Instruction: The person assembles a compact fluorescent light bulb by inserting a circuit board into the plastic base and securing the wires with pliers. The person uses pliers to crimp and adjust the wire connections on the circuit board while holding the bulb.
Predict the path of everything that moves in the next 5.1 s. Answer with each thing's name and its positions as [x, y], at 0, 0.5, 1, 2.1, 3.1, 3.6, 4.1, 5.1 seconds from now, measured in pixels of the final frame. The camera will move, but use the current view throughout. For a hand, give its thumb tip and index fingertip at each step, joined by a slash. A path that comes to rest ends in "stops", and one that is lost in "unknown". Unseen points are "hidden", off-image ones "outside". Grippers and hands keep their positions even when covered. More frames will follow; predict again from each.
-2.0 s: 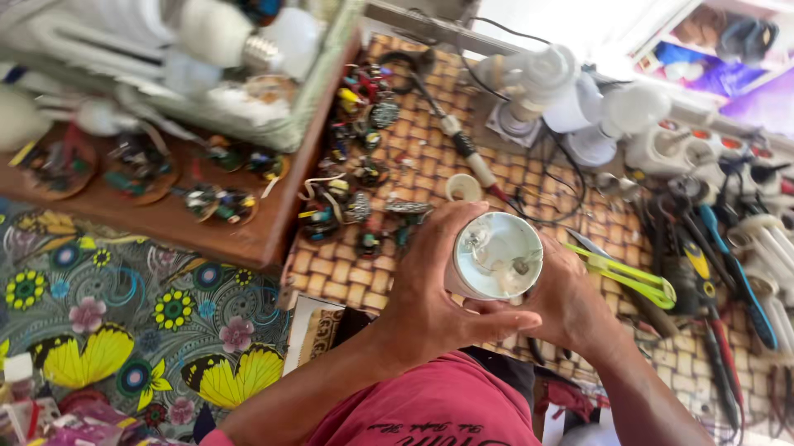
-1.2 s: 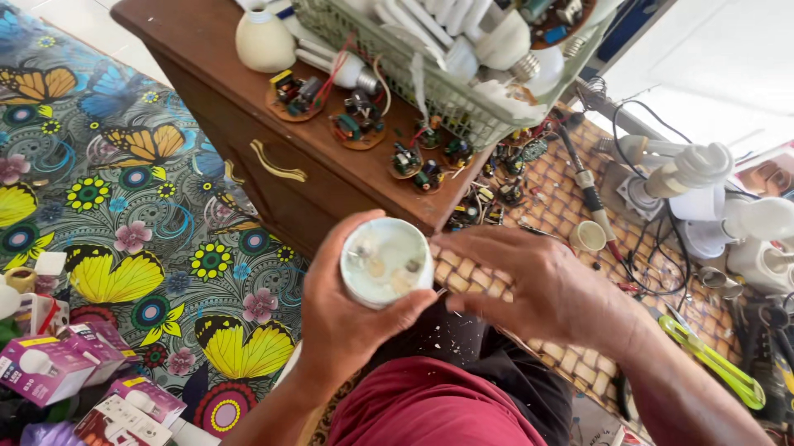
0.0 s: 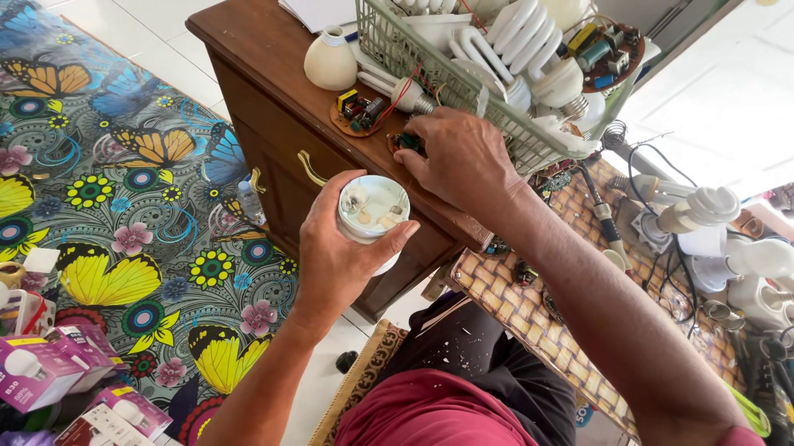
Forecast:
white spiral fluorescent bulb with open base: [373, 216] [368, 230] [370, 236] [365, 248] [547, 339] [624, 319] [642, 319] [665, 246]
round circuit board with red and white wires: [407, 145] [407, 148] [403, 158] [393, 172] [616, 315] [626, 339] [646, 353] [703, 355]
left hand: [412, 226]/[365, 179] [406, 243]/[362, 194] [408, 249]/[364, 199] [407, 266]/[360, 211] [585, 388]/[558, 298] [668, 360]/[633, 283] [687, 357]/[655, 288] [710, 279]/[676, 213]
right hand: [397, 154]/[412, 131] [410, 165]/[415, 144] [414, 183]/[412, 159] [403, 189]/[400, 169] [628, 343]/[637, 323] [639, 360]/[638, 342] [629, 382]/[663, 347] [676, 367]/[717, 340]

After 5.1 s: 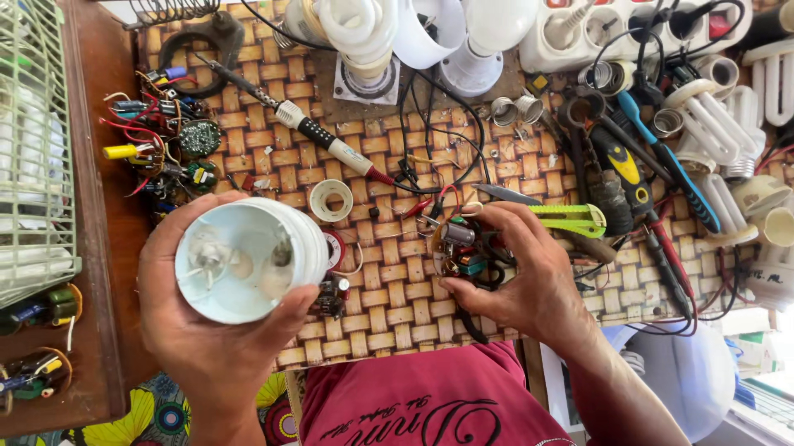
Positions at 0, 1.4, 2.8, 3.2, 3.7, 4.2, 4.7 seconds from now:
white spiral fluorescent bulb with open base: [248, 260] [583, 134] [579, 139] stops
round circuit board with red and white wires: [460, 251] [634, 236] [490, 254] [447, 250] [433, 243] [434, 261] [430, 272]
left hand: [309, 289]/[209, 209] [658, 128]/[582, 79] [467, 275]/[464, 206] [450, 290]/[428, 212] [431, 284]/[413, 223] [433, 294]/[404, 233] [441, 305]/[401, 243]
right hand: [446, 282]/[472, 212] [586, 259]/[669, 198] [479, 298]/[496, 212] [454, 312]/[483, 245] [438, 300]/[462, 254] [453, 300]/[460, 255] [453, 304]/[456, 264]

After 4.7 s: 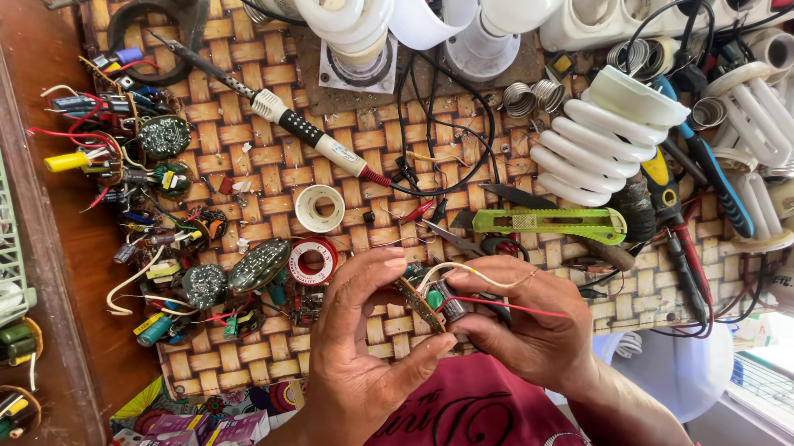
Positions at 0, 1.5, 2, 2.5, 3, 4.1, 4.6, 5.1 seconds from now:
round circuit board with red and white wires: [431, 300] [423, 302] [425, 314] [421, 314] [415, 318] [417, 311] [405, 308] [401, 304]
left hand: [443, 340]/[398, 269] [438, 350]/[406, 256] [399, 315]/[431, 274] [395, 309]/[428, 272] [402, 297]/[429, 265] [399, 295]/[423, 270] [387, 303]/[418, 267] [380, 300]/[419, 262]
right hand: [456, 330]/[460, 283] [471, 315]/[458, 291] [466, 313]/[451, 297] [465, 309]/[452, 297] [448, 309]/[411, 275] [438, 324]/[433, 283] [430, 327]/[454, 291] [432, 313]/[450, 280]

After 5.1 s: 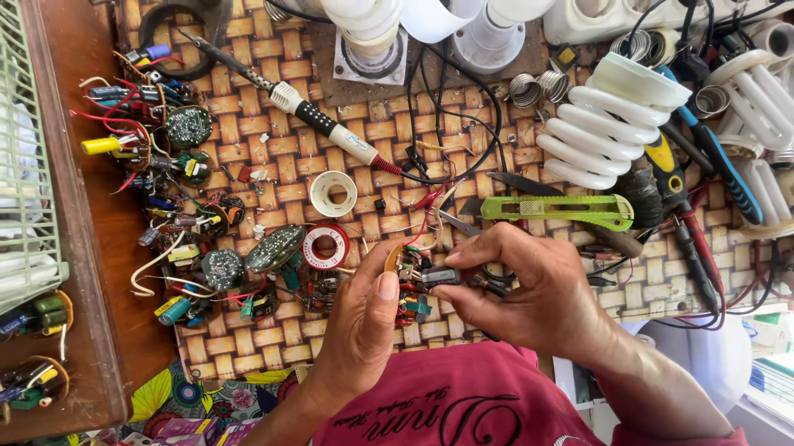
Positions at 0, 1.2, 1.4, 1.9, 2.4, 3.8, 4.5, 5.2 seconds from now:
round circuit board with red and white wires: [409, 285] [430, 276] [432, 276] [434, 271] [435, 286] [446, 317] [439, 322] [442, 334]
left hand: [389, 276]/[427, 247] [410, 301]/[430, 239] [408, 307]/[431, 244] [419, 309]/[425, 234] [477, 318]/[414, 271] [416, 281]/[466, 274] [412, 286]/[459, 283] [416, 297]/[460, 293]
right hand: [440, 295]/[457, 263] [457, 303]/[476, 280] [458, 308]/[479, 286] [461, 302]/[482, 283] [466, 285]/[467, 274] [504, 254]/[504, 245] [524, 242]/[522, 234] [555, 239]/[548, 247]

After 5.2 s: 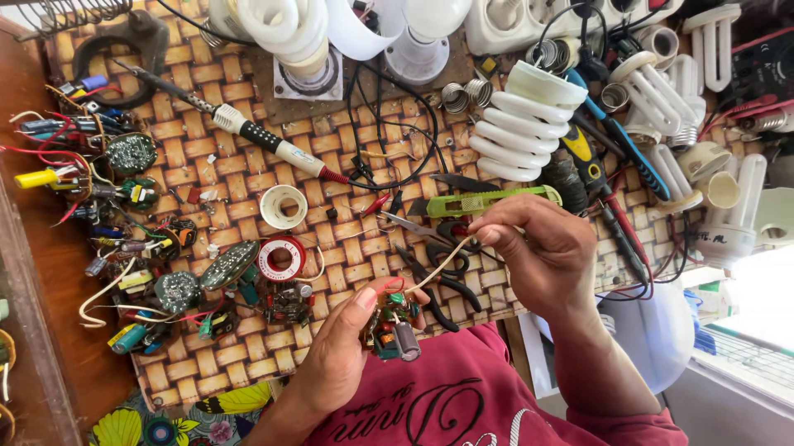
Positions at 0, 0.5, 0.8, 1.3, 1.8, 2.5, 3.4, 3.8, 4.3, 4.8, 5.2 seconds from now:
white spiral fluorescent bulb with open base: [526, 121] [526, 121] [526, 121] [526, 121] [526, 121] [526, 121] [526, 121] [526, 121] [531, 108] [533, 94] [487, 210]
round circuit board with red and white wires: [392, 327] [411, 329] [412, 332] [403, 329] [431, 252] [496, 232] [525, 226] [531, 223] [634, 133] [637, 122] [640, 168]
left hand: [367, 295]/[410, 287] [384, 291]/[424, 284] [379, 296]/[424, 293] [377, 299]/[421, 294] [397, 245]/[429, 199] [462, 219]/[484, 180] [491, 217]/[508, 182] [493, 208]/[509, 179] [596, 136]/[514, 51] [587, 116]/[526, 33] [530, 252]/[495, 155]
right hand: [482, 225]/[479, 234] [414, 298]/[406, 258] [428, 264]/[425, 261] [545, 195]/[522, 196] [494, 286]/[502, 205] [486, 284]/[514, 192] [525, 278]/[546, 187] [525, 279]/[545, 186] [617, 171]/[628, 128] [617, 158]/[637, 117] [631, 224]/[653, 129]

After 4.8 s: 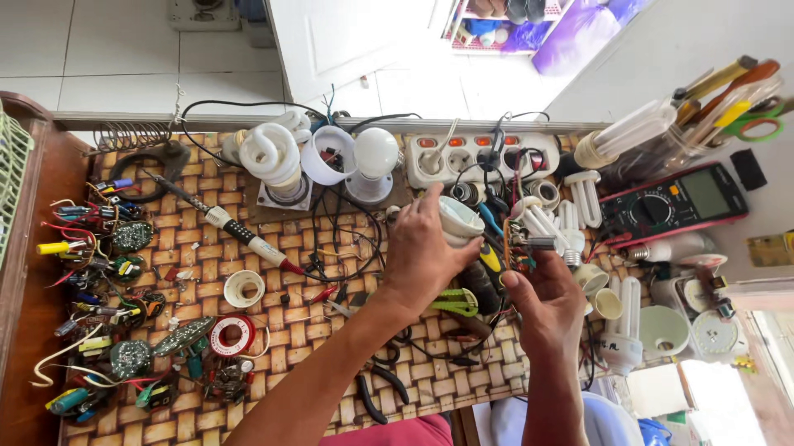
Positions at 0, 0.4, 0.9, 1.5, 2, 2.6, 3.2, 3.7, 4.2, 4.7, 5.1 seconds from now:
white spiral fluorescent bulb with open base: [452, 223] [404, 306] [339, 384] [335, 381] [335, 379] [337, 373] [333, 376] [335, 378] [333, 378] [330, 382] [327, 382]
round circuit board with red and white wires: [521, 249] [509, 281] [382, 358] [363, 365] [358, 361] [353, 353] [352, 352] [357, 359] [356, 361] stops
left hand: [482, 242]/[438, 184] [426, 340]/[396, 263] [362, 416]/[324, 348] [352, 409]/[318, 345] [350, 432]/[319, 338] [356, 422]/[325, 326] [344, 403]/[327, 323] [342, 415]/[334, 326] [355, 408]/[335, 325] [352, 411]/[335, 329] [352, 418]/[336, 330]
right hand: [509, 274]/[523, 246] [501, 322]/[520, 255] [372, 405]/[395, 319] [360, 401]/[375, 331] [356, 398]/[371, 327] [348, 392]/[366, 320] [351, 390]/[366, 318] [361, 416]/[374, 324] [363, 426]/[375, 327] [367, 413]/[374, 329] [368, 418]/[377, 333]

